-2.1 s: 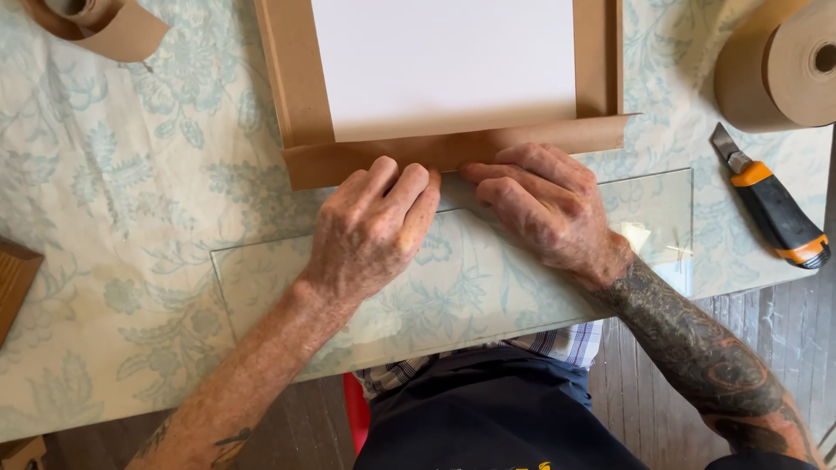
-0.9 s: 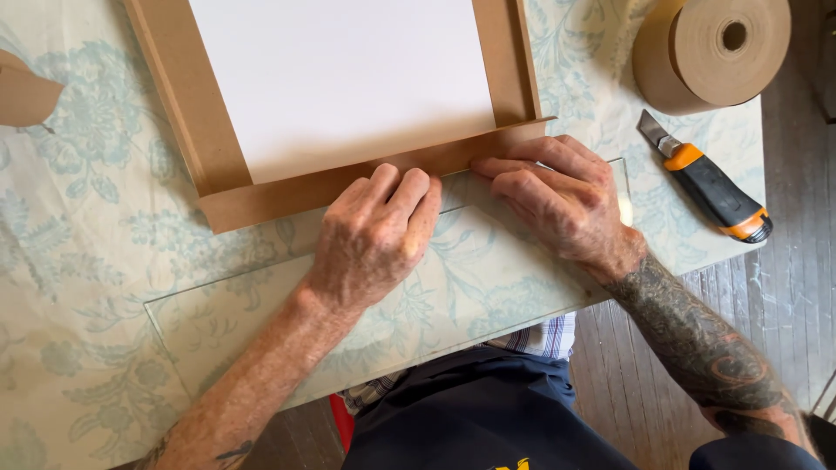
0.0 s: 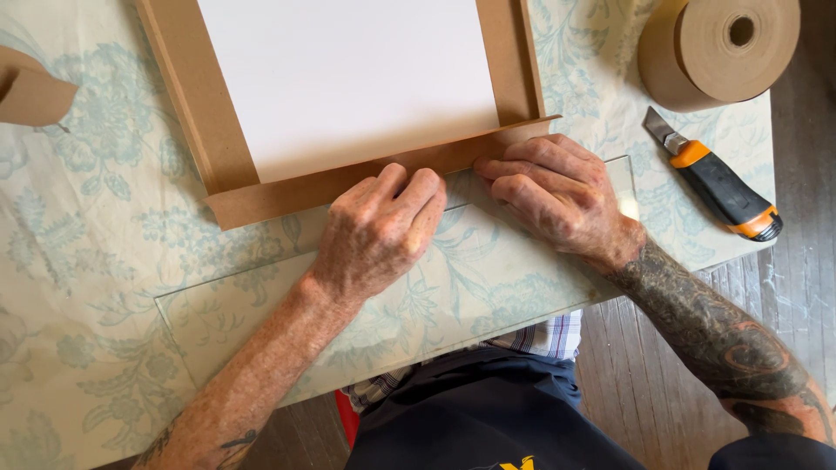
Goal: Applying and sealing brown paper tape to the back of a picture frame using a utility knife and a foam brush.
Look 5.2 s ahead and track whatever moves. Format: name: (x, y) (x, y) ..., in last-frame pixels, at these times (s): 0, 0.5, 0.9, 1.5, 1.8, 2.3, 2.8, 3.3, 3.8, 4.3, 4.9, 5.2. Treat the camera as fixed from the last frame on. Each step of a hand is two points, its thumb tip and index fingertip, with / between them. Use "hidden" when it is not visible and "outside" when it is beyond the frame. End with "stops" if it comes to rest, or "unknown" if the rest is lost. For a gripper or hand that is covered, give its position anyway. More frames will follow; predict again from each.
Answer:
strip of brown paper tape: (381, 166) (381, 166) (384, 165) (380, 173) (380, 173) (387, 171) (408, 162) (401, 169) (390, 160) (391, 168) stops
left hand: (422, 182)/(422, 205) (430, 182)/(431, 200) (430, 182)/(432, 197) (477, 168)/(475, 188) (479, 170)/(479, 184) (496, 173)/(503, 171) (414, 222)/(370, 181) (284, 270)/(212, 237) (276, 238)/(205, 178) (171, 141)/(149, 97) (208, 99)/(184, 64) (211, 101)/(186, 65)
right hand: (489, 179)/(502, 196) (484, 185)/(485, 196) (498, 181)/(497, 193) (541, 168)/(543, 180) (570, 166)/(570, 177) (579, 166)/(569, 177) (549, 159)/(551, 185) (554, 177)/(560, 178) (544, 187)/(544, 146) (607, 14)/(603, 9) (547, 8)/(554, 2) (553, 0)/outside

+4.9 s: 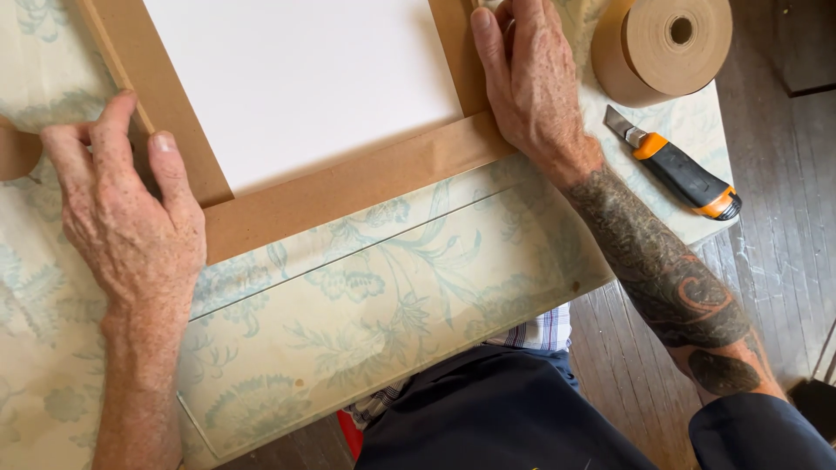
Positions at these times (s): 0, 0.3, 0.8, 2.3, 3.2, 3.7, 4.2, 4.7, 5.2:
left hand: (158, 132)/(131, 98) (163, 133)/(133, 100) (155, 140)/(132, 105) (110, 126)/(61, 86) (240, 297)/(193, 249) (229, 292)/(189, 246) (145, 121)/(99, 85) (141, 125)/(64, 73) outside/(751, 418)
right hand: (484, 16)/(491, 9) (489, 8)/(493, 4) (505, 21)/(515, 27) (480, 26)/outside (328, 284)/(278, 243) (553, 182)/(578, 106) (485, 11)/outside (494, 2)/outside outside

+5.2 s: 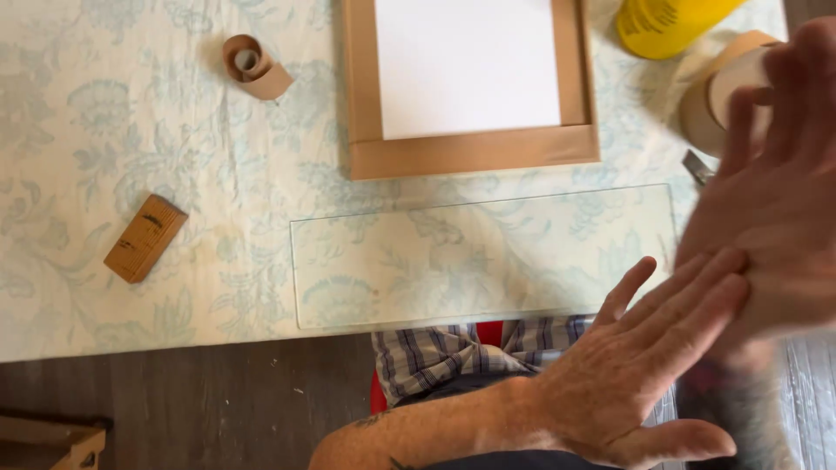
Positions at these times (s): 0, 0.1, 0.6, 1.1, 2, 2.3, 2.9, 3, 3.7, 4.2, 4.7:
orange and black utility knife: (699, 170) (699, 170) (699, 170) (660, 230) (263, 129) (266, 129) (274, 138) (273, 138) (289, 151) (294, 168) (293, 189)
strip of brown paper tape: (474, 151) (474, 151) (474, 151) (474, 151) (462, 143) (458, 142) (453, 139) (451, 138) (447, 136) stops
left hand: (710, 421)/(727, 276) (725, 453)/(744, 275) (374, 187)/(355, 149) (363, 188)/(355, 187) (357, 160)/(359, 145) (357, 163)/(358, 142) (354, 157)/(356, 140) (351, 155)/(355, 141) (345, 155)/(355, 144) (348, 157)/(356, 145) (353, 160)/(353, 145)
right hand: outside/(809, 102) (733, 452)/(682, 285) (730, 257)/(749, 209) (738, 242)/(718, 212) (376, 221)/(387, 203) (363, 213)/(369, 193) (366, 217)/(366, 194) (365, 216)/(363, 194) (373, 228)/(367, 201) (377, 244)/(371, 216) (370, 263)/(366, 239)

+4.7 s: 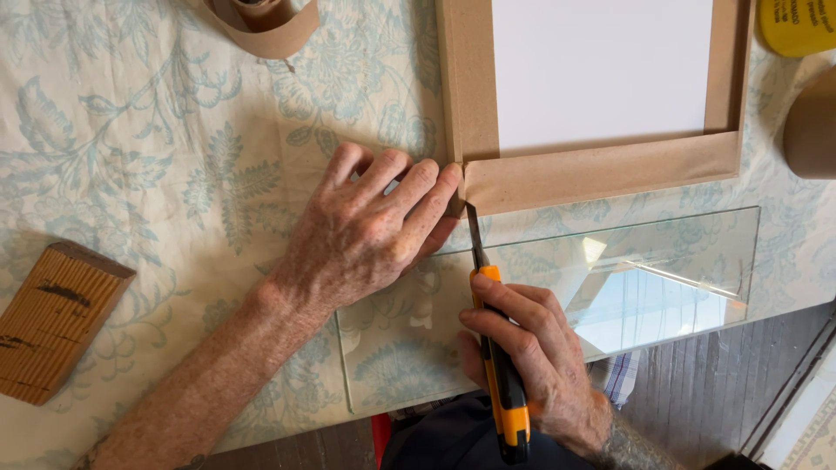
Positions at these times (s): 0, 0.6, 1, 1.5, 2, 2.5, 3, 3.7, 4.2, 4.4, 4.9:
orange and black utility knife: (496, 346) (495, 308) (488, 298) (489, 313) (494, 336) (595, 377) outside outside outside stops
strip of brown paper tape: (601, 172) (605, 174) (598, 174) (597, 178) (597, 179) (613, 177) (762, 159) (634, 180) (626, 184) (630, 182) (633, 183)
left hand: (451, 193)/(447, 166) (467, 214)/(446, 166) (441, 191)/(445, 168) (446, 197)/(447, 168) (464, 207)/(448, 169) (457, 215)/(444, 171) (755, 122)/(743, 135) (746, 111)/(739, 114) (742, 104)/(739, 117) (738, 111)/(739, 116) (736, 112)/(741, 115)
right hand: (463, 334)/(470, 311) (458, 307)/(472, 280) (453, 295)/(466, 268) (455, 309)/(467, 283) (459, 329)/(468, 298) (529, 376)/(556, 343) (748, 300)/(774, 273) (790, 250)/(776, 230) (782, 240)/(754, 215) stops

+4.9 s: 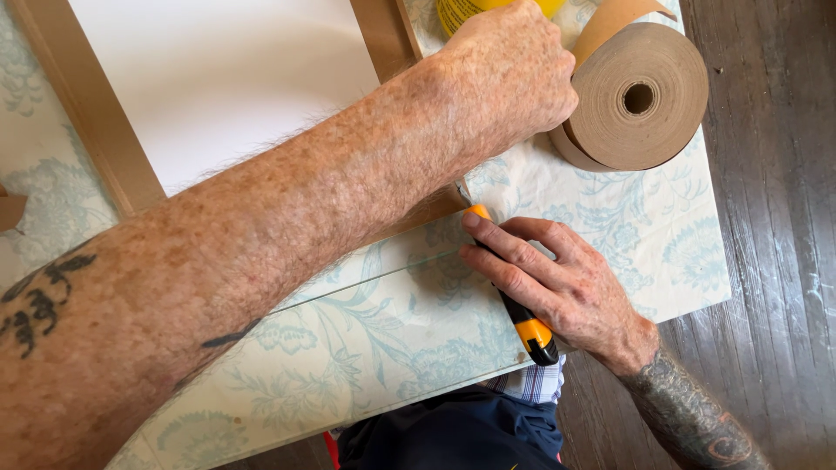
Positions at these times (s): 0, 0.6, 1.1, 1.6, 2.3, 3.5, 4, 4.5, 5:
orange and black utility knife: (511, 273) (510, 275) (504, 278) (512, 307) outside (645, 224) stops
strip of brown paper tape: (418, 214) (448, 206) (458, 206) (458, 208) (406, 215) (319, 236) (308, 232) (257, 247) (284, 248)
left hand: (503, 112)/(525, 108) (492, 126)/(534, 102) (514, 110)/(532, 98) (511, 113)/(533, 97) (475, 116)/(486, 131) (213, 288)/(201, 308) (211, 290)/(192, 308) (201, 294)/(187, 304) (187, 300)/(161, 314)
right hand: (502, 273)/(470, 244) (486, 269)/(471, 240) (483, 273)/(468, 241) (483, 304)/(479, 273) (740, 358)/(769, 356) (475, 206)/(482, 196) (432, 219)/(432, 206) (283, 271)/(266, 254) (228, 294)/(209, 284)

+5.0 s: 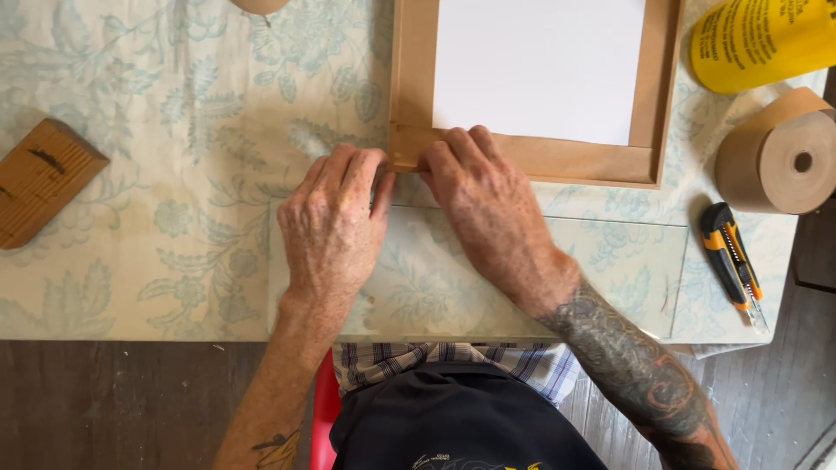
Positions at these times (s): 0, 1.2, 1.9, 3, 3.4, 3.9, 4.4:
strip of brown paper tape: (529, 158) (529, 161) (467, 153) (524, 161) (512, 161) (506, 162) (500, 158)
left hand: (385, 170)/(375, 170) (399, 171)/(405, 174) (378, 171)/(387, 182) (394, 167)/(393, 185) (371, 161)/(380, 178) (372, 164)/(377, 184) (364, 162)/(373, 185)
right hand: (423, 182)/(419, 164) (640, 198)/(645, 182) (472, 186)/(474, 175) (635, 197)/(641, 184) (628, 202)/(642, 190) (623, 201)/(633, 191) (515, 188)/(519, 181)

